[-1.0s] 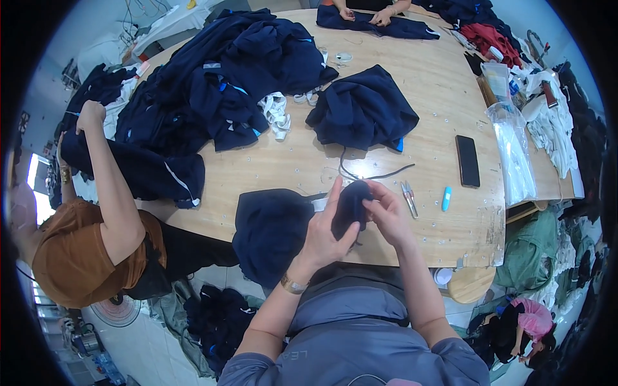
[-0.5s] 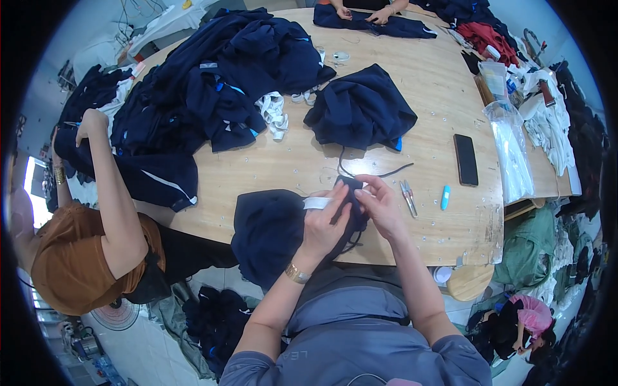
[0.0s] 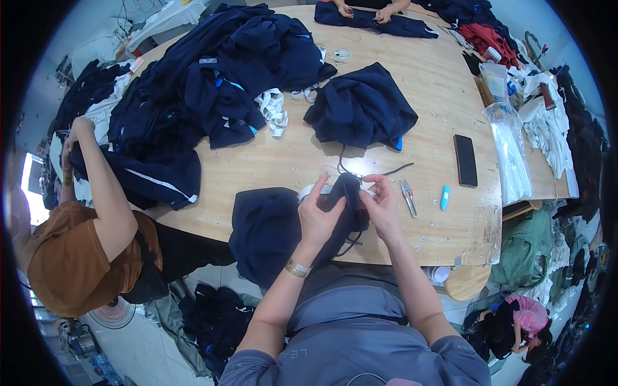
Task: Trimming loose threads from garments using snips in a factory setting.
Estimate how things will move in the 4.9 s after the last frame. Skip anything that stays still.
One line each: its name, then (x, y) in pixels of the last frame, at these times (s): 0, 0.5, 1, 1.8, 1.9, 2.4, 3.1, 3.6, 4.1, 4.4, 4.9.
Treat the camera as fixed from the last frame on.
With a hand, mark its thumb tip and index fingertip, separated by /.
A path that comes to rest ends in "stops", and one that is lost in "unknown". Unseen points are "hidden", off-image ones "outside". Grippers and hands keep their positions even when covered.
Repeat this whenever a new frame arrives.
navy blue garment bundle: (283, 232) (283, 232) (284, 230) (285, 230) (283, 230) (294, 238) stops
white fabric strip: (319, 192) (335, 203) (334, 186) (344, 187) (341, 185) (336, 184) (340, 190) (343, 195) (343, 201) (344, 210) (340, 222)
left hand: (342, 201)/(329, 178) (338, 210)/(352, 197) (346, 199)/(352, 186) (347, 202)/(347, 195) (345, 198)/(345, 191) (344, 192)/(344, 192) (338, 194)/(328, 195) (334, 199)/(331, 204) (336, 200)/(327, 204) (337, 208)/(332, 210) (331, 233)/(331, 232)
right hand: (360, 193)/(364, 179) (352, 188)/(354, 177) (360, 192)/(357, 186) (345, 174)/(345, 177) (346, 172)/(345, 175) (346, 175)/(345, 180) (346, 205)/(349, 201) (347, 189)/(340, 185) (360, 197)/(343, 190) (354, 210)/(345, 204) (357, 236)/(357, 225)

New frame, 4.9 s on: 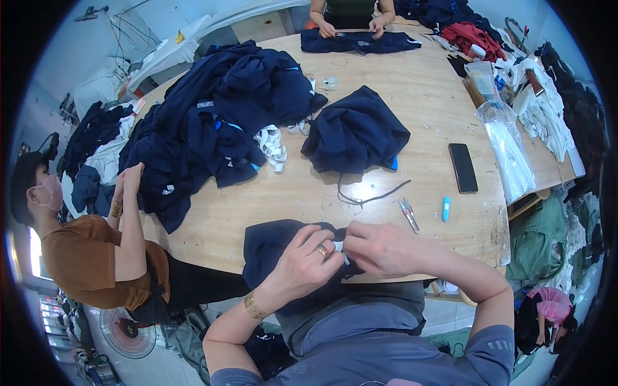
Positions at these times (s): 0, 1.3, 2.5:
white fabric strip: (340, 248) (332, 258) (341, 226)
left hand: (333, 259)/(332, 258) (313, 263)/(306, 270) (310, 220)/(313, 231)
right hand: (356, 259)/(355, 249) (374, 262)/(384, 262) (367, 207)/(365, 219)

